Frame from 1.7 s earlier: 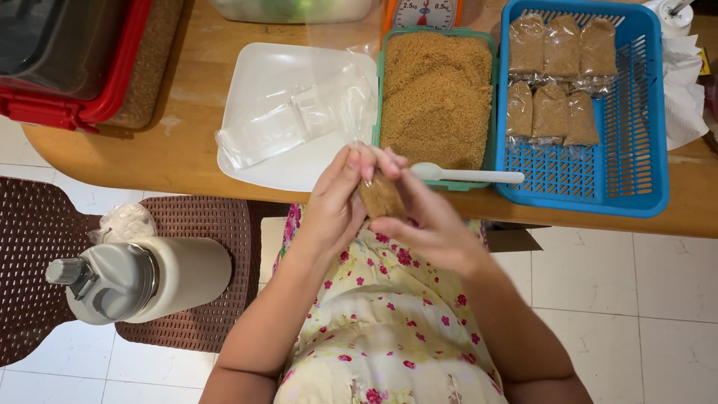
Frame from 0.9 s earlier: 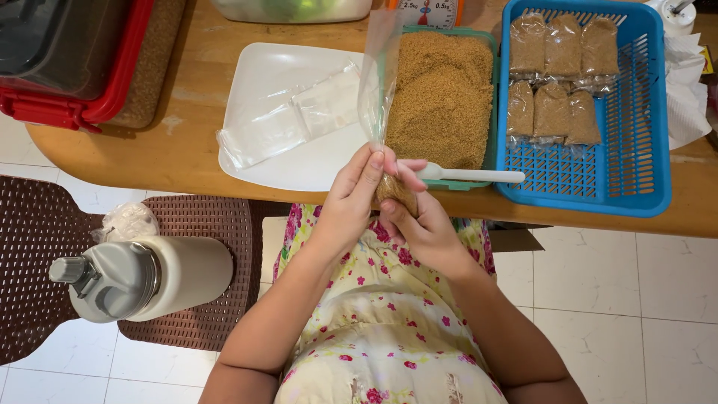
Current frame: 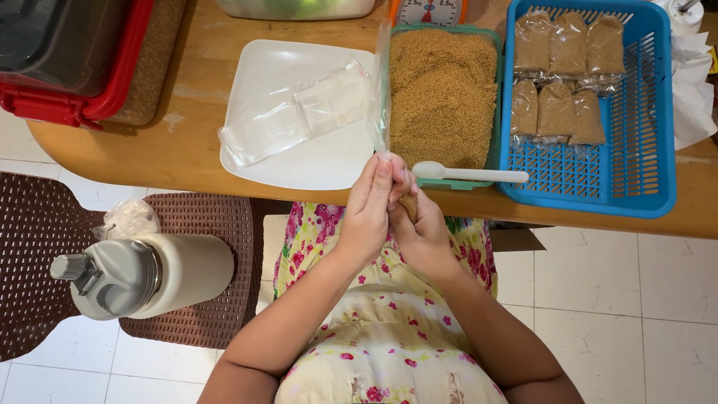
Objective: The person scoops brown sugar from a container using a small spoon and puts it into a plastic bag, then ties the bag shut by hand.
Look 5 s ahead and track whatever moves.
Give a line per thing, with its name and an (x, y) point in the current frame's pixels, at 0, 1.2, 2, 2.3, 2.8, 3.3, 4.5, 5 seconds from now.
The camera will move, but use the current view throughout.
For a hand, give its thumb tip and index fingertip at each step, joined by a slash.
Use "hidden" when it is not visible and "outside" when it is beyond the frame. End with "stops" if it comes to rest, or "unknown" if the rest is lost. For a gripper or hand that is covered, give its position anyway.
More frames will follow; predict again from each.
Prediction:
clear plastic bag of brown sugar: (405, 204) (383, 187) (390, 197) (386, 197) (386, 201) (394, 199) (395, 203) (397, 209)
left hand: (383, 162)/(404, 182) (357, 139)/(373, 162) (383, 155)/(397, 182) (375, 149)/(389, 174) (385, 154)/(402, 178) (385, 153)/(401, 179) (387, 160)/(411, 178) (386, 163)/(405, 187)
right hand: (393, 206)/(390, 210) (375, 204)/(374, 210) (390, 199)/(382, 177) (381, 204)/(374, 174) (395, 197)/(386, 172) (374, 220)/(375, 196) (387, 207)/(389, 178) (385, 212)/(391, 169)

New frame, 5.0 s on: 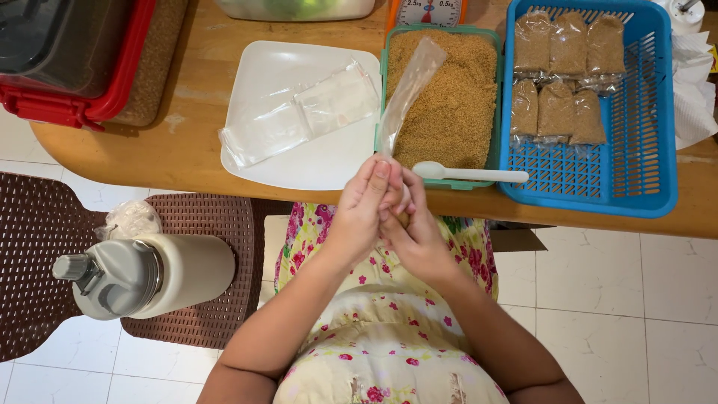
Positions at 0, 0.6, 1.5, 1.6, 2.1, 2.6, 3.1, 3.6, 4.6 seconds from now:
clear plastic bag of brown sugar: (396, 209) (408, 207) (399, 199) (396, 196) (465, 260) (402, 206) (401, 178) (384, 168) (389, 210)
left hand: (385, 164)/(404, 187) (410, 206)/(417, 228) (386, 207)/(380, 213) (389, 191)/(382, 211) (462, 245)/(478, 236) (393, 182)/(408, 176) (409, 215)/(416, 194) (408, 206)/(413, 193) (418, 201)/(419, 189)
right hand: (385, 212)/(390, 170) (441, 172)/(405, 179) (391, 207)/(410, 179) (404, 200)/(421, 212) (426, 198)/(449, 201) (425, 183)/(413, 213) (427, 171)/(420, 196) (421, 184)/(420, 172) (417, 187)/(422, 177)

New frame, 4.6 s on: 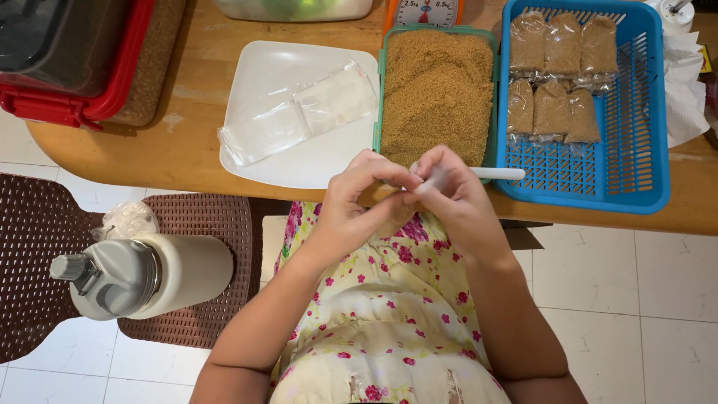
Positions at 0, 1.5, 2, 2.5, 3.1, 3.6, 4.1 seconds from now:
clear plastic bag of brown sugar: (387, 208) (389, 219) (391, 212) (392, 225) (387, 209) (391, 179) (389, 196)
left hand: (416, 197)/(417, 186) (383, 166)/(393, 138) (408, 228)/(397, 213) (408, 200)/(410, 215) (406, 198)/(402, 193) (390, 185)/(391, 175) (394, 187)/(397, 173)
right hand: (415, 185)/(420, 175) (392, 194)/(388, 190) (432, 159)/(409, 178) (419, 166)/(396, 155) (454, 143)/(411, 138) (394, 200)/(393, 210) (400, 197)/(396, 206)

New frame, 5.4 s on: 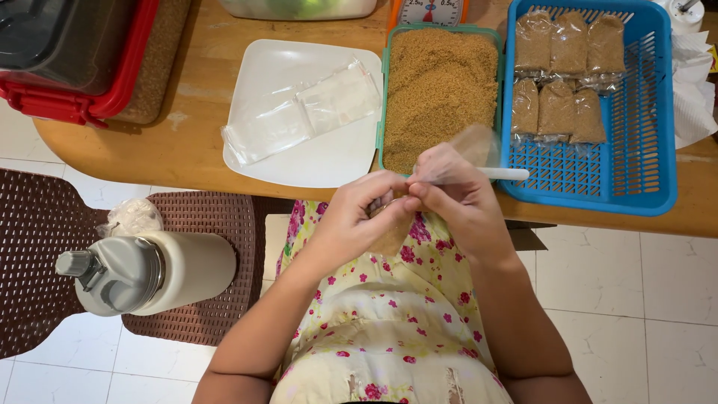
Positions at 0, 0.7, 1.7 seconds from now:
clear plastic bag of brown sugar: (392, 222) (390, 198) (387, 192)
left hand: (415, 202)/(421, 192) (402, 182)/(400, 167) (388, 178)/(392, 167)
right hand: (412, 183)/(413, 186) (395, 199)/(400, 186) (391, 207)/(427, 134)

